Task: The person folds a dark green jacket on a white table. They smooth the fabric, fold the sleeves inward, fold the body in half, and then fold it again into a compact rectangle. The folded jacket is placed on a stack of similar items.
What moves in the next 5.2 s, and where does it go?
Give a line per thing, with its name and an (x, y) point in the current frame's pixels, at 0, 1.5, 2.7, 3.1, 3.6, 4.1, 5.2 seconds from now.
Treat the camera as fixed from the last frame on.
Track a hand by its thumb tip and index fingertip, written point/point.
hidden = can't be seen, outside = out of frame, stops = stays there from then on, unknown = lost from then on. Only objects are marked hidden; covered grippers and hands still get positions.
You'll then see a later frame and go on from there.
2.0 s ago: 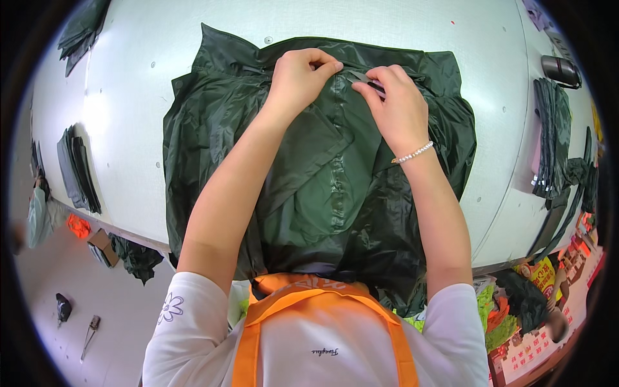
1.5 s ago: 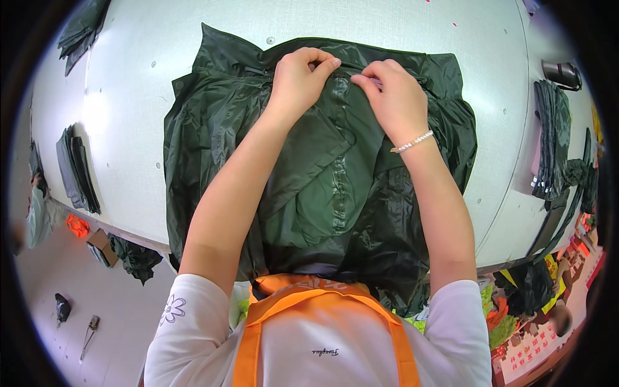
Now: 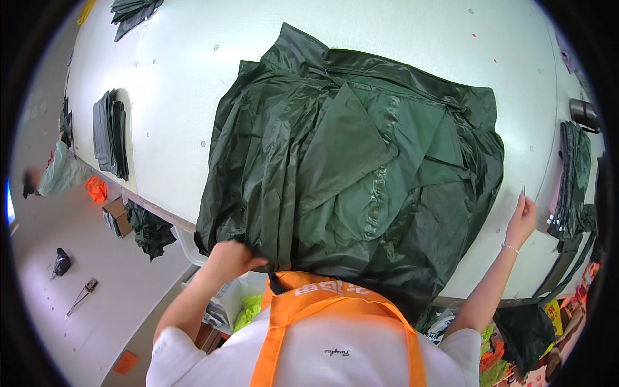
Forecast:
dark green jacket: (353, 174) (353, 191) (339, 220) (334, 209) (332, 222) (338, 221) (344, 200)
pink thread snips: (523, 196) hidden (507, 248) stops
left hand: (262, 262)/(240, 266) (310, 135)/(317, 133) (305, 221)/(314, 223) (329, 233)/(334, 218) (359, 281)/(364, 266) (301, 230)/(277, 200) (362, 211)/(360, 201)
right hand: (521, 197)/(523, 199) (483, 169)/(485, 165) (401, 190)/(385, 182) (408, 218)/(429, 203) (348, 224)/(352, 218) (442, 245)/(454, 227) (483, 174)/(481, 177)

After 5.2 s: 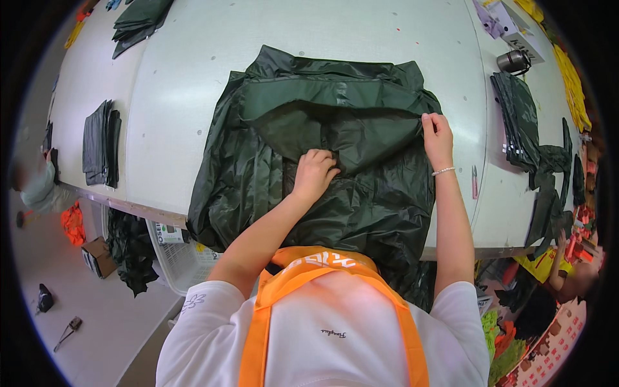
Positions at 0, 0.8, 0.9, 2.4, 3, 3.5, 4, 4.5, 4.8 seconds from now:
dark green jacket: (321, 163) (324, 162) (325, 163) (327, 161) (329, 155) stops
pink thread snips: (475, 182) (475, 182) (475, 182) (475, 182) (483, 175) (425, 122) (377, 97) stops
left hand: (337, 173)/(334, 163) (263, 108)/(257, 103) (265, 107)/(262, 99) (344, 143)/(345, 130) (359, 110)/(355, 100) (357, 99)/(354, 93) (359, 99)/(357, 95) stops
right hand: (424, 115)/(425, 121) (325, 204)/(322, 180) (329, 199)/(326, 176) (343, 138)/(350, 141) (470, 170)/(478, 163) (420, 127)/(425, 122) (372, 104)/(377, 102) stops

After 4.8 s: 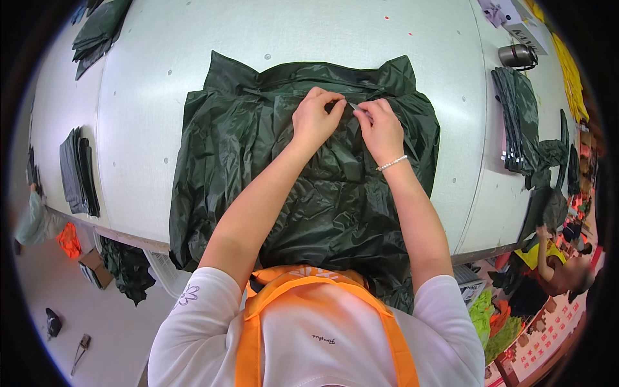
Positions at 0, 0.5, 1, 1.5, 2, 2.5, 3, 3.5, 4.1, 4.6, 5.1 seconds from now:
dark green jacket: (308, 174) (309, 173) (308, 171) (308, 170) (295, 194) (304, 185) (303, 182) (306, 179) (306, 175) stops
pink thread snips: (361, 110) (360, 109) (356, 101) (451, 130) (475, 192) stops
left hand: (344, 105)/(340, 98) (342, 93)/(341, 94) (342, 95)/(341, 96) (217, 164)/(223, 163) (252, 217)/(247, 189) (309, 185)/(317, 168) (308, 159)/(308, 147) (307, 142)/(310, 127) (311, 145)/(317, 127) (311, 144)/(317, 127) (312, 120)/(310, 105)
right hand: (357, 112)/(362, 110) (355, 115)/(362, 107) (354, 106)/(362, 105) (443, 128)/(448, 123) (365, 200)/(373, 160) (330, 160)/(336, 154) (322, 152)/(328, 147) (318, 136)/(323, 131) (370, 114)/(375, 113) (362, 101)/(362, 94) (329, 122)/(330, 113)

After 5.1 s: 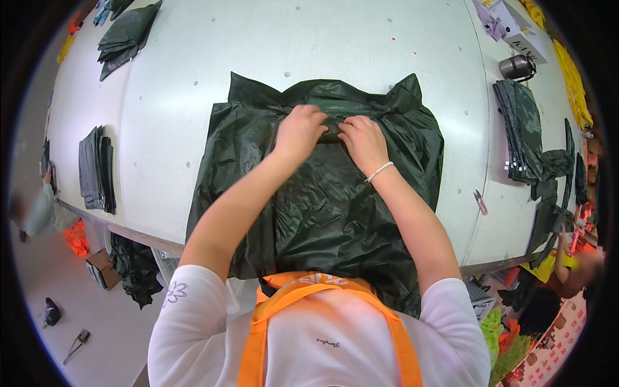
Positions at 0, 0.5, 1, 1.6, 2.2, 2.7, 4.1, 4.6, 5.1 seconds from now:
dark green jacket: (320, 182) (320, 182) (324, 180) (328, 178) (329, 183) (320, 175) (341, 178) (342, 187) (338, 196)
left hand: (325, 134)/(324, 119) (308, 101)/(305, 91) (296, 93)/(292, 88) (315, 82)/(306, 76) (311, 105)/(314, 98) (340, 118)/(347, 95) (372, 99)/(365, 101) (255, 110)/(233, 102) (243, 122)/(241, 117)
right hand: (341, 135)/(342, 127) (336, 125)/(334, 111) (336, 124)/(332, 112) (337, 126)/(331, 113) (337, 113)/(343, 113) (349, 93)/(355, 81) (403, 110)/(408, 110) (449, 142)/(456, 130) (469, 189)/(473, 185)

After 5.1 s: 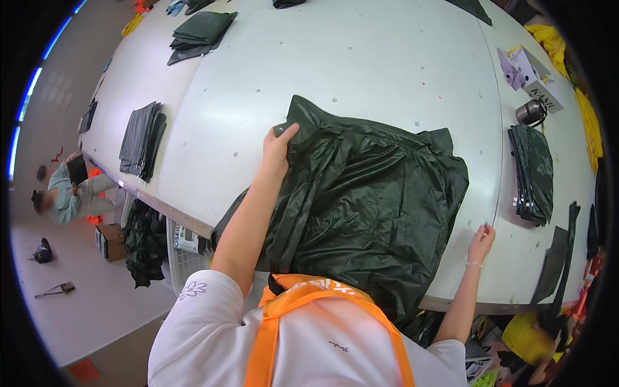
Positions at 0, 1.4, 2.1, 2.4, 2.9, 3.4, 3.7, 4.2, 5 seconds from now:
dark green jacket: (360, 205) (317, 258) (316, 262) (318, 260) (327, 260) (326, 258) (324, 261) (325, 262) (376, 213)
pink thread snips: (486, 230) (283, 203) (277, 212) (277, 210) (290, 217) (317, 195) (295, 199) (299, 200) (499, 242)
left hand: (294, 127)/(293, 124) (294, 167)/(303, 166) (292, 169)/(301, 168) (305, 169)/(307, 165) (328, 177)/(324, 171) (326, 173)/(322, 164) (314, 165)/(319, 158) (311, 166)/(314, 156) (358, 206)/(353, 185)
right hand: (479, 226)/(483, 223) (320, 177)/(323, 159) (319, 177)/(319, 161) (323, 176)/(324, 160) (346, 182)/(349, 167) (354, 166)/(359, 150) (332, 171)/(336, 154) (334, 170)/(337, 157) (495, 236)/(500, 236)

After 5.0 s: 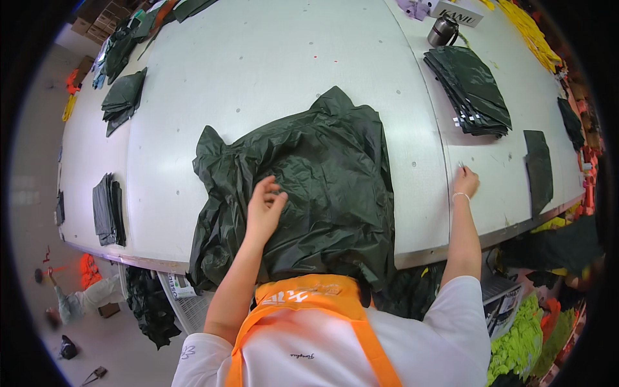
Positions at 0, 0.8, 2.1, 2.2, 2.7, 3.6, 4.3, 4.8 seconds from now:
dark green jacket: (305, 193) (312, 259) outside (259, 311) (205, 141) (254, 174) (245, 186) (246, 191)
left hand: (283, 194)/(273, 177) (344, 290)/(358, 280) unknown
right hand: (459, 168)/(464, 166) (344, 208)/(346, 183) unknown

